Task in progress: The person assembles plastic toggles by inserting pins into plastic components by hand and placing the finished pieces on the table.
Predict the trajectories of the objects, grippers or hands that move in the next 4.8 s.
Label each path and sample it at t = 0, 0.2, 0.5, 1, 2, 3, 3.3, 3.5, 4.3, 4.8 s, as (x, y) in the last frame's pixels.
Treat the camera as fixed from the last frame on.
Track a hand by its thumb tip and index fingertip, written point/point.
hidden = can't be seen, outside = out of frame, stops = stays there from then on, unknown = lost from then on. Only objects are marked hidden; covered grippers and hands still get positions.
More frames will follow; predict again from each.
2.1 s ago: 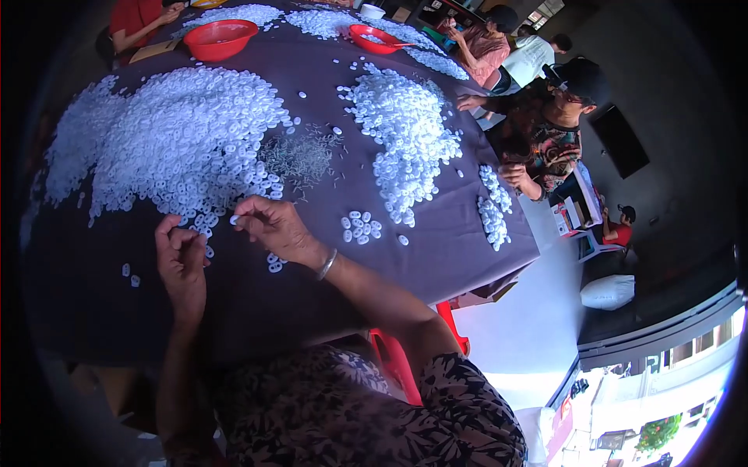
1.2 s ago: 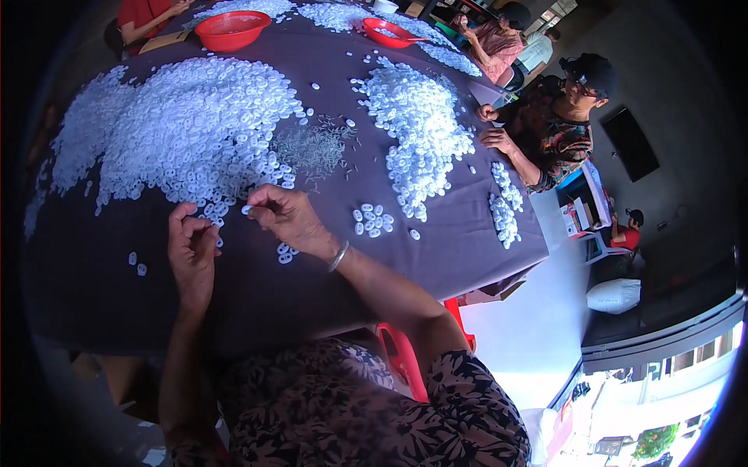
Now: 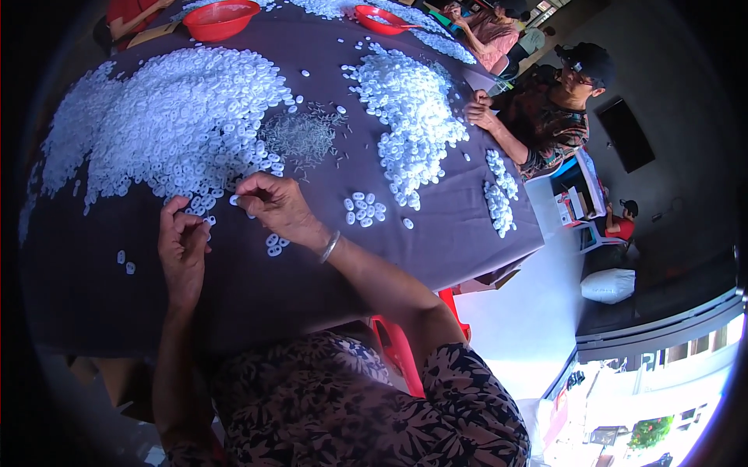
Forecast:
white oval toggle shell: (235, 200) (234, 201) (235, 199) (234, 202) (255, 188) (238, 206) stops
small white toggle insert: (210, 221) (210, 221) (211, 220) (211, 220) (235, 216) (238, 224) stops
left hand: (205, 224)/(189, 198) (205, 225)/(188, 199) (206, 225)/(189, 198) (206, 225)/(190, 201) (227, 221)/(217, 204) (232, 228)/(217, 200) (232, 228)/(219, 201) (233, 228)/(219, 199) (231, 228)/(217, 201) (233, 225)/(217, 195)
right hand: (242, 203)/(241, 198) (242, 204)/(241, 199) (239, 199)/(239, 195) (237, 203)/(237, 196) (261, 186)/(253, 182) (243, 204)/(236, 201) stops

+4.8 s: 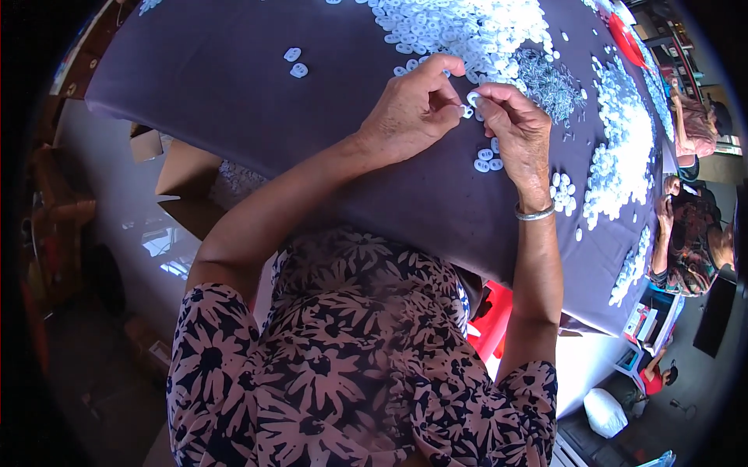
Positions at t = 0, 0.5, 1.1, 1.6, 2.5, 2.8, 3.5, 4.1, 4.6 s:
white oval toggle shell: (473, 99) (467, 104) (472, 103) (471, 105) (460, 131) hidden hidden (417, 86) (309, 59)
left hand: (459, 110)/(464, 73) (459, 108)/(463, 73) (459, 104)/(463, 75) (461, 100)/(467, 70) (453, 118)/(464, 91) (449, 128)/(466, 100) (443, 126)/(462, 106) (404, 83)/(414, 68) (295, 49)/(293, 39)
right hand: (479, 101)/(478, 93) (472, 106)/(470, 97) (462, 116)/(470, 93) (458, 118)/(468, 94) (443, 134)/(465, 127) (438, 140)/(456, 135) (433, 139)/(450, 138) (488, 102)/(500, 114) (464, 100)/(462, 89)

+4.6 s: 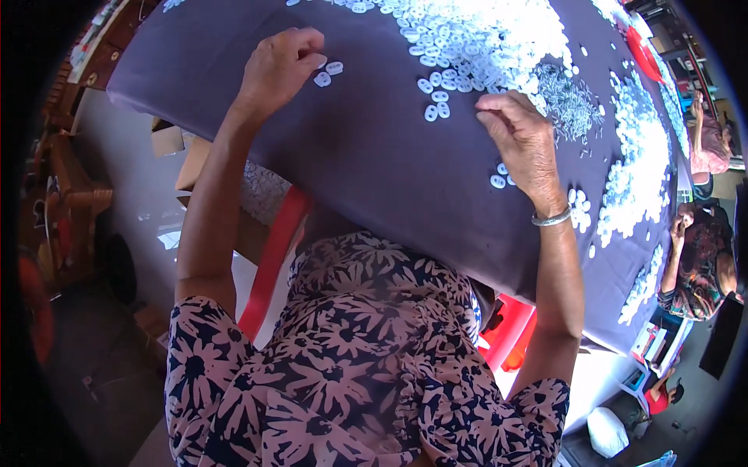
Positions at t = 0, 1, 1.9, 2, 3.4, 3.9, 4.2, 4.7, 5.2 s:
small white toggle insert: hidden hidden hidden hidden (496, 113) (479, 121) (481, 117) (473, 114) (464, 107)
bunch of white toggle shells: hidden (473, 60) (494, 154) stops
left hand: (321, 55)/(320, 45) (433, 104)/(440, 78) (447, 85)/(460, 74) (451, 90)/(463, 78) (485, 129)/(491, 83) (469, 120)/(493, 90) (475, 119)/(490, 92) (468, 116)/(479, 87) (459, 106)/(465, 80)
right hand: (486, 113)/(484, 103) (476, 68)/(465, 54) (520, 119)/(517, 110) (515, 123)/(513, 115) (501, 116)/(499, 105) (488, 122)/(487, 118) (486, 123)/(482, 123) (527, 110)/(526, 107) (525, 141)/(527, 137)

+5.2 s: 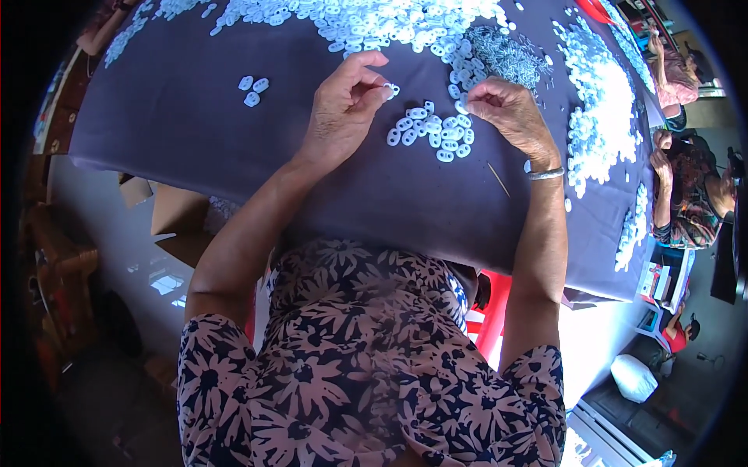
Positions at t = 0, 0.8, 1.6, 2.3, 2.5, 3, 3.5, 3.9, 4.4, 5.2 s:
small white toggle insert: (393, 90) (393, 89) (393, 88) (421, 106) (422, 107) (421, 110) (415, 109) (412, 105) (409, 100) (407, 90)
small metal spring pin: hidden hidden hidden (427, 101) (425, 102) (420, 104) (413, 105) (412, 99) (411, 92) (408, 82)
left hand: (388, 90)/(388, 63) (388, 92)/(385, 65) (389, 91)/(387, 66) (416, 109)/(412, 78) (417, 107)/(416, 75) (418, 110)/(411, 75) (413, 110)/(407, 103) (403, 106)/(399, 74) (402, 98)/(395, 69) (398, 92)/(393, 61)
right hand: (468, 109)/(471, 104) (479, 111)/(485, 108) (469, 120)/(478, 117) (434, 88)/(428, 89) (429, 93)/(426, 95) (427, 100)/(426, 99) (419, 103)/(425, 103) (418, 100)/(418, 97) (486, 60)/(477, 73) (435, 109)/(433, 97)

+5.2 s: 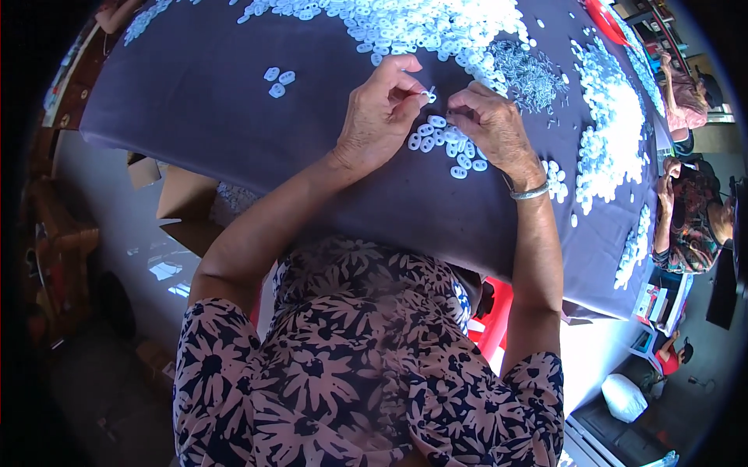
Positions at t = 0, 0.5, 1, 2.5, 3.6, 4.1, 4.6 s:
small white toggle insert: (430, 97) (427, 97) (425, 94) (431, 102) (437, 113) stops
left hand: (422, 98)/(419, 68) (419, 98)/(414, 67) (417, 96)/(412, 67) (425, 103)/(418, 73) (430, 115)/(429, 85) stops
right hand: (454, 118)/(453, 106) (494, 85)/(496, 77) (479, 107)/(481, 101) (475, 99)/(468, 87) (453, 101)/(447, 89) stops

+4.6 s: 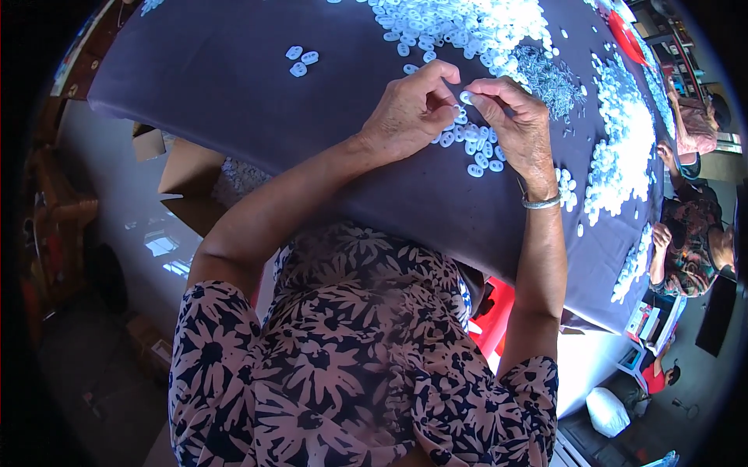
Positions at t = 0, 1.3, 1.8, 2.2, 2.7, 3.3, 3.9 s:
white oval toggle shell: (466, 97) (459, 101) (465, 118) (461, 127) hidden hidden (306, 40)
left hand: (454, 112)/(457, 81) (458, 103)/(459, 80) (459, 115)/(467, 93) (458, 115)/(471, 100) (455, 115)/(470, 101) (332, 30)/(337, 20) (452, 102)/(461, 71)
right hand: (475, 100)/(472, 88) (454, 117)/(460, 89) (447, 128)/(468, 111) (443, 130)/(462, 119) (439, 130)/(457, 117) (491, 98)/(490, 87) (476, 96)/(479, 94)

